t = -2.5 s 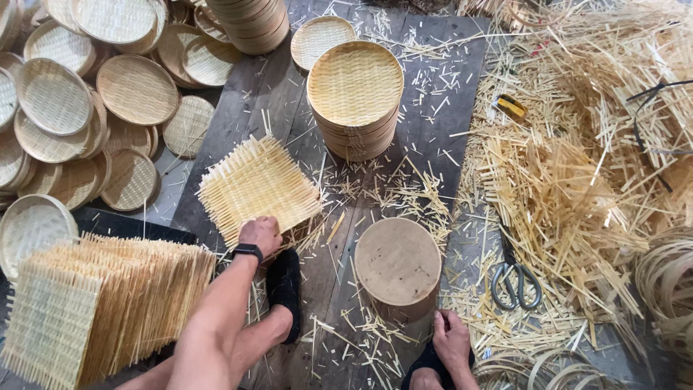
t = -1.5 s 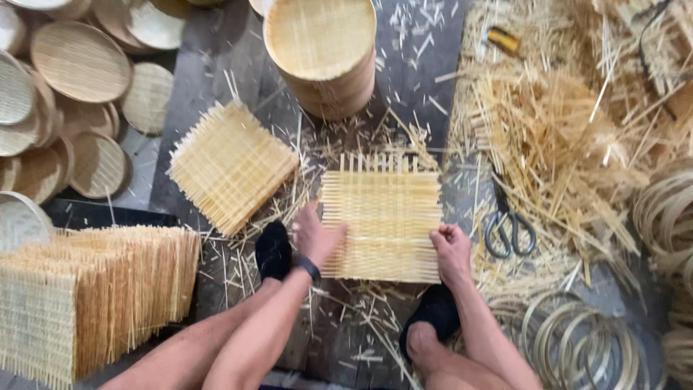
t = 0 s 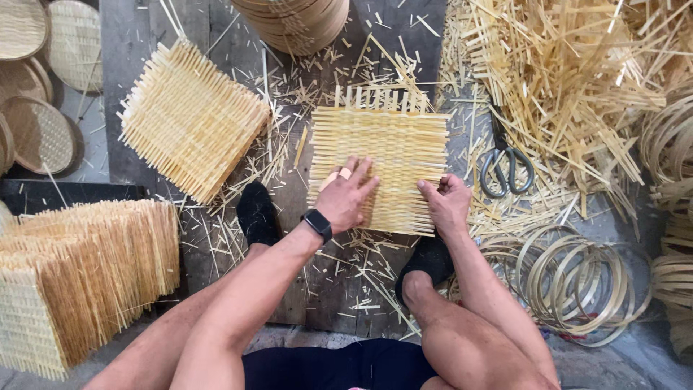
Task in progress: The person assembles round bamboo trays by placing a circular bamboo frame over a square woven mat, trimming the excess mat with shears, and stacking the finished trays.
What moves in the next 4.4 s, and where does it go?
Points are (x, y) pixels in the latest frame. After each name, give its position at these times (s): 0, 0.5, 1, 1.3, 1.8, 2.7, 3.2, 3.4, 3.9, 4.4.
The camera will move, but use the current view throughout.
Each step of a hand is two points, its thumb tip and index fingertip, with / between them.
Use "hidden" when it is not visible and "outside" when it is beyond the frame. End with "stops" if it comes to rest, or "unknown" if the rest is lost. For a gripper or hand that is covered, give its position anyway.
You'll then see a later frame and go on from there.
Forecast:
woven bamboo mat: (379, 167) (378, 166) (387, 158) (399, 171) stops
circular bamboo frame: hidden hidden hidden (603, 285) (658, 217) (365, 191) (406, 263) (412, 273) (429, 249) (423, 212)
left hand: (357, 216)/(377, 177) (360, 223)/(380, 177) (373, 219)/(390, 177) (419, 213)/(409, 176) (341, 248)/(331, 225) (263, 154)/(288, 147) (359, 208)/(372, 222) (367, 205)/(380, 231) (369, 194)/(375, 227) (337, 166)/(344, 197)
right hand: (421, 183)/(428, 179) (423, 182)/(429, 178) (478, 194)/(484, 190) (560, 279)/(584, 284) (608, 267)/(623, 270) (467, 259)/(460, 247) (417, 235)/(446, 196) (400, 223)/(450, 225) (461, 184)/(462, 190) (532, 176)/(509, 198)

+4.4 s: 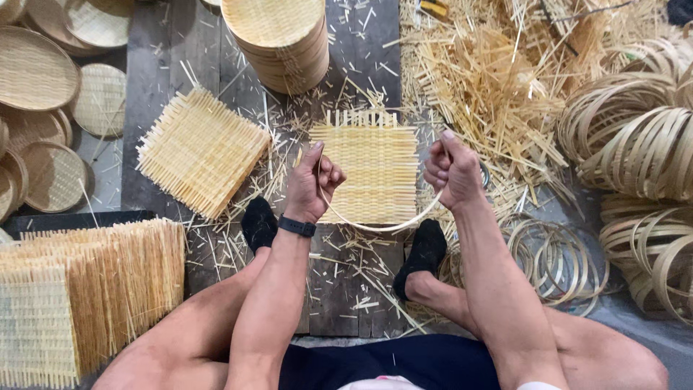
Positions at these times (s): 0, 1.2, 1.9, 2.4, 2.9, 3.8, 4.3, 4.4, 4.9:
circular bamboo frame: (382, 170) (362, 167) (365, 170) (363, 178) (355, 182) (361, 172) (362, 177) (360, 180) (360, 186)
left hand: (315, 144)/(322, 167) (322, 168)/(318, 165) (324, 174)/(318, 168) (321, 179)/(315, 176) (314, 176)/(307, 171) (352, 134)/(353, 139) (352, 134)/(351, 135) (352, 133)/(352, 133) (355, 139)/(349, 146)
right hand: (449, 131)/(439, 150) (403, 166)/(407, 156) (406, 168)/(409, 161) (401, 174)/(405, 169) (389, 168)/(400, 150) (340, 213)/(332, 181) (342, 220)/(336, 184) (350, 188)/(347, 168) (366, 137)/(365, 144)

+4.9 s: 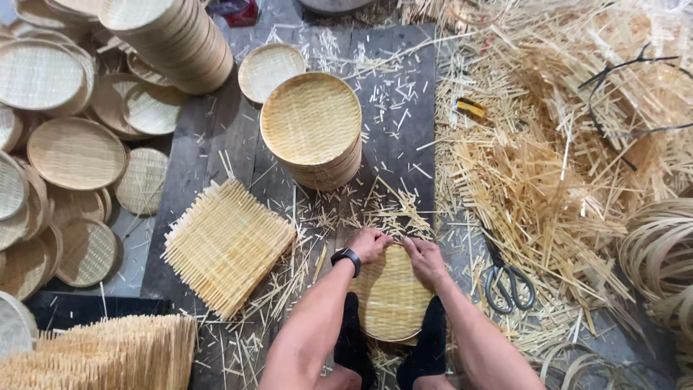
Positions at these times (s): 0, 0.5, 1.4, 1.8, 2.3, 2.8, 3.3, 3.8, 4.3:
woven bamboo mat: (394, 290) (391, 287) (386, 288) (387, 287) (414, 275) (395, 300) (404, 292) (416, 307) (381, 304)
circular bamboo frame: (394, 291) (391, 292) (385, 296) (387, 299) (417, 302) (399, 311) (413, 295) (423, 309) (387, 304)
round wooden mold with feet: hidden hidden hidden hidden (410, 290) (397, 310) (411, 296) (422, 310) (387, 301)
large dark metal shears: (505, 277) (505, 277) (505, 277) (505, 277) (505, 277) (505, 277) (505, 277) (514, 288) (494, 303)
left hand: (393, 239)/(387, 243) (356, 262)/(349, 260) (350, 262)/(351, 268) (352, 268)/(353, 269) (411, 323)/(430, 303) (353, 326)/(355, 320) (329, 296)/(331, 290) (436, 339)/(392, 296) (405, 312)/(357, 284)
right hand: (405, 239)/(404, 244) (365, 245)/(376, 241) (358, 248)/(380, 257) (388, 251)/(395, 248) (540, 320)/(547, 321) (391, 349)/(407, 289) (397, 325)/(408, 278) (502, 294)/(515, 291) (496, 321)/(506, 313)

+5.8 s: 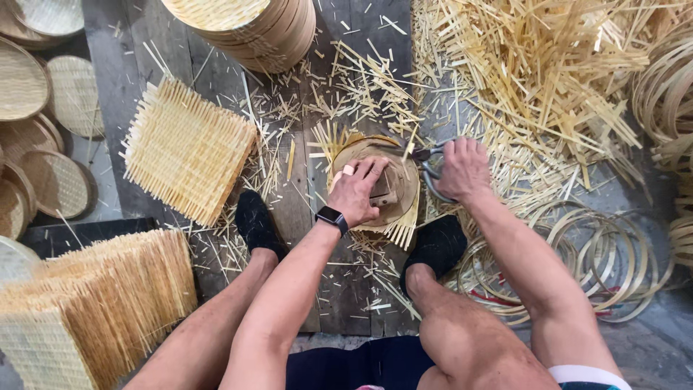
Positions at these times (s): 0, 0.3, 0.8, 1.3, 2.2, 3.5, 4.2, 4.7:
circular bamboo frame: (375, 182) (372, 179) (373, 188) (372, 189) (367, 185) (364, 183) (367, 191) (366, 198)
round wooden mold with feet: (376, 185) (373, 179) (374, 188) (374, 188) (367, 186) (362, 184) (367, 192) (366, 199)
left hand: (373, 211)/(386, 157) (388, 193)/(345, 153) (382, 208)/(365, 151) (368, 207)/(381, 157) (381, 211)/(347, 158) (380, 206)/(333, 160) (371, 212)/(351, 159) (361, 220)/(369, 170)
right hand: (433, 167)/(457, 156) (448, 167)/(470, 165) (439, 168)/(464, 162) (430, 168)/(456, 156) (432, 186)/(459, 169) (447, 167)/(462, 162) (436, 167)/(452, 165) (436, 173)/(456, 170)

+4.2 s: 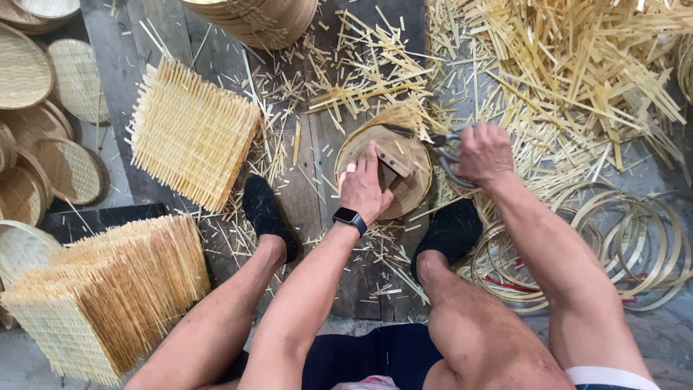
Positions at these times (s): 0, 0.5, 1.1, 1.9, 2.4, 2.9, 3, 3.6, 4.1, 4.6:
woven bamboo mat: (383, 169) (383, 177) (379, 180) (377, 184) hidden hidden hidden hidden hidden hidden
circular bamboo frame: (383, 171) (383, 178) (379, 180) (377, 184) (387, 176) (394, 184) (393, 185) (394, 186) (392, 183) (394, 158)
round wooden mold with feet: (383, 171) (383, 179) (380, 182) (379, 185) (387, 180) (392, 189) (392, 189) (392, 189) (391, 186) (393, 159)
large dark metal shears: (442, 144) (448, 147) (451, 150) (429, 149) (530, 121) (527, 129) stops
left hand: (388, 193)/(367, 137) (377, 201)/(386, 149) (373, 195)/(398, 163) (377, 199)/(405, 182) (382, 183)/(365, 163) (377, 150)/(375, 141) (378, 150)/(375, 142) (351, 155)/(347, 152) (350, 189)/(344, 188) (381, 202)/(383, 205)
right hand: (457, 143)/(475, 141) (457, 150)/(480, 147) (463, 160)/(484, 145) (446, 156)/(461, 137) (504, 152)/(552, 133) (425, 158)/(430, 154) (424, 159)/(430, 156) (485, 141)/(474, 139) (436, 181)/(439, 180) (427, 186)/(425, 188)

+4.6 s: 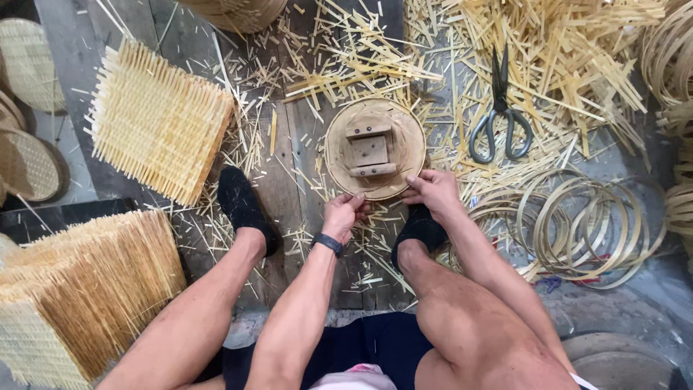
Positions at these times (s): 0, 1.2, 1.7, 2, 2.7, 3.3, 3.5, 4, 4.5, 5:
woven bamboo mat: hidden (391, 139) (324, 148) (303, 142) (352, 140) (367, 155) (367, 155) (366, 153) (362, 152) outside
circular bamboo frame: (375, 148) (392, 141) (324, 148) (301, 143) (351, 141) (366, 156) (366, 156) (365, 154) (361, 153) outside
round wooden mold with feet: (374, 149) (404, 158) (426, 171) (385, 162) (404, 191) stops
left hand: (362, 193)/(363, 196) (390, 141)/(381, 129) (279, 125)/(282, 148) (224, 134)/(245, 129) (309, 179)/(314, 170) (309, 166)/(319, 162) (310, 165)/(317, 158) (309, 149)/(315, 145) (356, 212)/(366, 192) outside
right hand: (408, 176)/(406, 179) (388, 178)/(422, 147) (446, 193)/(438, 153) (398, 179)/(402, 144) (429, 163)/(432, 153) (421, 162)/(423, 148) (421, 160)/(422, 146) (419, 158)/(421, 143) (423, 194)/(425, 187) (424, 185)/(426, 181)

